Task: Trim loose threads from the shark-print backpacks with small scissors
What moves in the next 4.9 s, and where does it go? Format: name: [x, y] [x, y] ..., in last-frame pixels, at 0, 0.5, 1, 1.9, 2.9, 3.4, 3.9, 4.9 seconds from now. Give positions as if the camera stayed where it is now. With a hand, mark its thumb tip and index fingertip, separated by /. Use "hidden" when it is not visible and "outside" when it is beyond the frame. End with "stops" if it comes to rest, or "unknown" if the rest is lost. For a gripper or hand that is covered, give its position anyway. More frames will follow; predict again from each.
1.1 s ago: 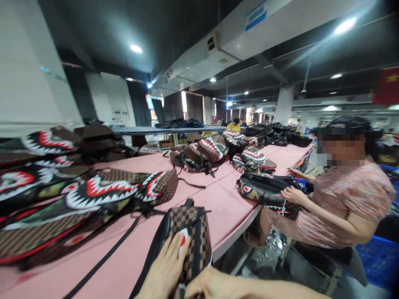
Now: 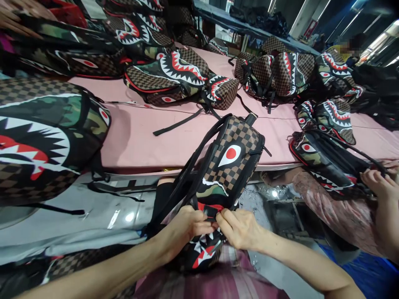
checkered camo shark-print backpack: [215, 187] [216, 185] [216, 186] [217, 188] [222, 179] [174, 177] [206, 170] [196, 183]
small thread scissors: [212, 218] [212, 218] [208, 199] [252, 207] [250, 197] hidden hidden [207, 190]
left hand: [211, 217]/[208, 217] [212, 212]/[198, 219] [217, 210]/[216, 217] [224, 216]/[224, 224] [231, 208]/[238, 213] [132, 175]/[137, 174] unknown
right hand: [222, 223]/[217, 217] [222, 215]/[216, 213] [211, 203]/[214, 206] [242, 211]/[244, 214] [240, 198]/[239, 199] unknown

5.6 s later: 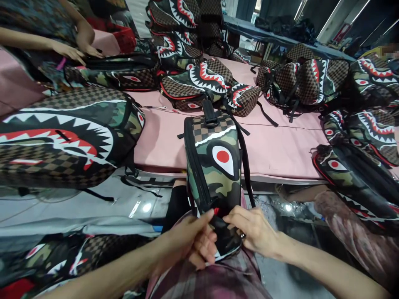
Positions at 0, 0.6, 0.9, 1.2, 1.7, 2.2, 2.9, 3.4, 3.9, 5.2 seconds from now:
checkered camo shark-print backpack: [215, 183] [210, 179] [225, 173] [228, 173] [225, 190] [261, 176] [239, 133] [238, 137] [220, 138] [251, 141]
small thread scissors: [238, 232] [221, 233] [234, 230] [238, 225] [246, 219] [268, 198] [322, 148] [295, 80] [292, 64] [324, 210]
left hand: [217, 212]/[214, 245] [225, 228]/[221, 227] [230, 228]/[220, 228] [233, 227]/[229, 230] [221, 140]/[218, 139] [240, 191]/[230, 194] [217, 140]/[214, 146] [225, 147]/[222, 153] [179, 109]/[184, 114] [232, 146]/[245, 111]
right hand: [238, 225]/[224, 223] [234, 245]/[224, 235] [250, 243]/[238, 232] [254, 236]/[242, 228] [248, 210]/[240, 205] [267, 230]/[282, 213] [301, 132]/[302, 115] [296, 80]/[289, 90] [301, 64]/[297, 74] [303, 178]/[308, 154]

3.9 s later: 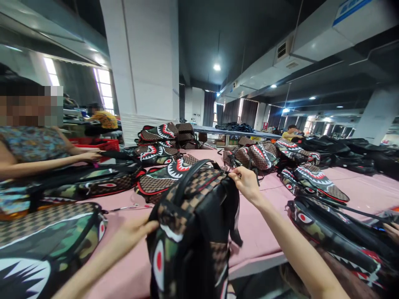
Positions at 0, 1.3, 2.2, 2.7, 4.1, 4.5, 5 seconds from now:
checkered camo shark-print backpack: [193, 233] [209, 234] [210, 241] [194, 243] [194, 227] [202, 230] [202, 229]
small thread scissors: [228, 172] [257, 269] [228, 171] hidden hidden [235, 196] [238, 202]
left hand: [160, 219]/[163, 219] [199, 240]/[204, 214] [219, 231]/[219, 197] [225, 242]/[227, 206] [213, 178]/[204, 185] [189, 167]/[192, 170] [175, 216]/[178, 219]
right hand: [232, 172]/[232, 175] [244, 248]/[237, 231] [216, 176]/[206, 178] [211, 201]/[206, 200] [237, 198]/[239, 207] [223, 199]/[232, 204] [226, 201]/[239, 210]

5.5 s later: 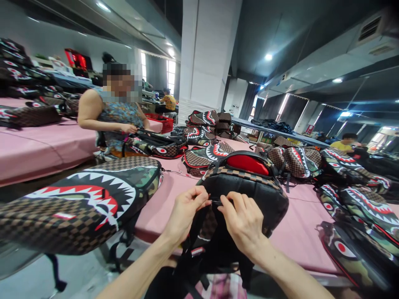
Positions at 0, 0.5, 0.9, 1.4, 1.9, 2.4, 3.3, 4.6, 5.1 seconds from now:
checkered camo shark-print backpack: [237, 218] [235, 216] [238, 216] [238, 225] [248, 226] [260, 225] [265, 224] [256, 220] [255, 221]
small thread scissors: [216, 202] [215, 199] [245, 216] [279, 236] [303, 221] [298, 209] [298, 209] hidden [294, 212]
left hand: [212, 193]/[207, 198] [208, 193]/[207, 196] [221, 195]/[219, 201] [231, 208]/[231, 211] unknown
right hand: [223, 205]/[222, 199] [221, 202]/[221, 202] [281, 219]/[283, 216] [268, 228]/[279, 243] [294, 221]/[296, 210] [306, 216]/[302, 207] [307, 217]/[302, 215] [306, 217]/[299, 223] [302, 219]/[299, 219]

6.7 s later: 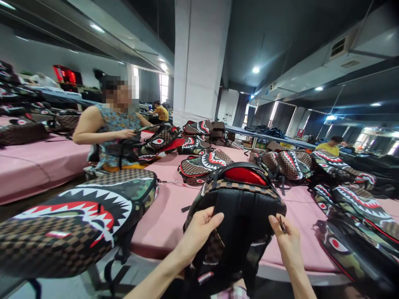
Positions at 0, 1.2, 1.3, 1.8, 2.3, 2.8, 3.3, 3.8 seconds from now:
checkered camo shark-print backpack: [236, 228] [219, 246] [219, 244] [216, 247] [215, 247] [212, 248] [210, 245] [211, 245]
small thread scissors: [282, 224] [244, 231] [243, 231] [220, 226] [212, 218] stops
left hand: [227, 214]/[226, 220] [215, 226]/[219, 229] [213, 227]/[218, 234] [206, 231]/[206, 240] [201, 226]/[196, 237] [200, 224]/[198, 235] [202, 223]/[200, 232] [203, 222]/[200, 232]
right hand: [269, 219]/[271, 226] [238, 231]/[240, 233] [239, 231]/[239, 226] [223, 228]/[221, 224] [217, 220]/[214, 218] [213, 220]/[211, 218] stops

